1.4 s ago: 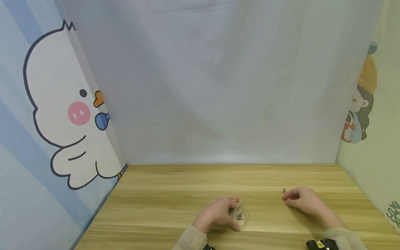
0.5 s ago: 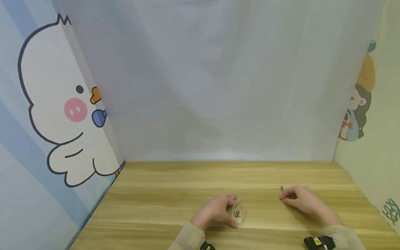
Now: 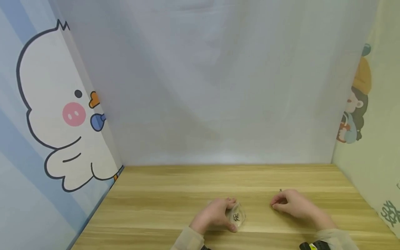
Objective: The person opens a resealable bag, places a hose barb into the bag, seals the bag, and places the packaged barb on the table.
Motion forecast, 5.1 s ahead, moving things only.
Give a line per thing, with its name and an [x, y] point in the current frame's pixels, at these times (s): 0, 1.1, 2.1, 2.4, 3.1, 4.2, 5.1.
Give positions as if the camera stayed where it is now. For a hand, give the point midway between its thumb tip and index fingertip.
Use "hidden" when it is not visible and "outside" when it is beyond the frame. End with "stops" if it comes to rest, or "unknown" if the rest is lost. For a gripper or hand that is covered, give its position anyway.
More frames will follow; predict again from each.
small dark metal hose barb: [272, 206] [258, 210] [243, 211] [242, 210] [241, 209] hidden hidden
right hand: [265, 201] [253, 206] [238, 208] [238, 207] [237, 207] [241, 204] [275, 192]

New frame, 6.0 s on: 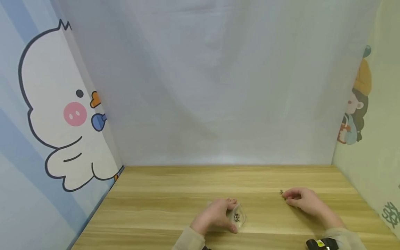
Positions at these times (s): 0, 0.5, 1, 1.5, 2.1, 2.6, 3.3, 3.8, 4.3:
small dark metal hose barb: [284, 199] [284, 199] [284, 199] [284, 199] [284, 199] [284, 200] [282, 200] [274, 202] [263, 204]
right hand: [277, 194] [277, 195] [276, 196] [276, 196] [276, 195] [276, 196] [275, 195] [267, 197] [256, 201]

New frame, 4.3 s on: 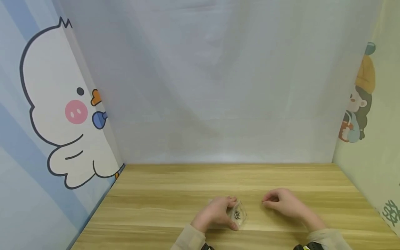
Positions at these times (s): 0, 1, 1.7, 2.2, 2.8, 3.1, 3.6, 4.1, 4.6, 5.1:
small dark metal hose barb: [263, 203] [245, 209] [240, 214] [239, 222] stops
right hand: [256, 199] [240, 206] [236, 210] [236, 210] [236, 209] [238, 209] [241, 206] [248, 200] [261, 192] [272, 189]

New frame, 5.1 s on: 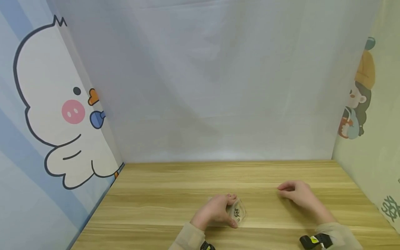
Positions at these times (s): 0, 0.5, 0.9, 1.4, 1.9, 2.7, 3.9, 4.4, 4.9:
small dark metal hose barb: [283, 190] [283, 190] [283, 190] [282, 190] [282, 191] [281, 191] [275, 193] [267, 198] [257, 205]
right hand: [271, 186] [276, 186] [276, 186] [275, 186] [274, 188] [274, 188] [268, 189] [261, 194] [251, 200]

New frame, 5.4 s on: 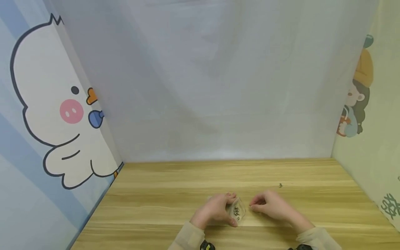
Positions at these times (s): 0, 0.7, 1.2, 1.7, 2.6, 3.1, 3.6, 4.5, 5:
small dark metal hose barb: [250, 207] [241, 207] [240, 203] hidden hidden hidden hidden hidden hidden
right hand: [245, 203] [236, 204] [235, 198] [235, 198] [246, 190] [257, 185] [270, 178] [273, 181] [274, 182]

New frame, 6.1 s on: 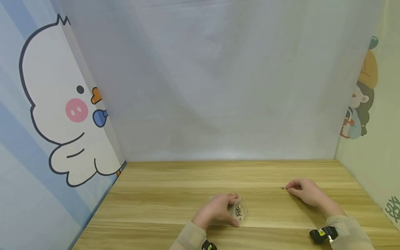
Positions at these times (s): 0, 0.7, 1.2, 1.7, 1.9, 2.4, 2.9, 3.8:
small dark metal hose barb: [286, 188] [272, 190] [258, 199] [246, 207] [244, 208] [241, 210] hidden hidden
right hand: [279, 184] [266, 187] [252, 196] [242, 203] [240, 204] [237, 206] [238, 205] [246, 200]

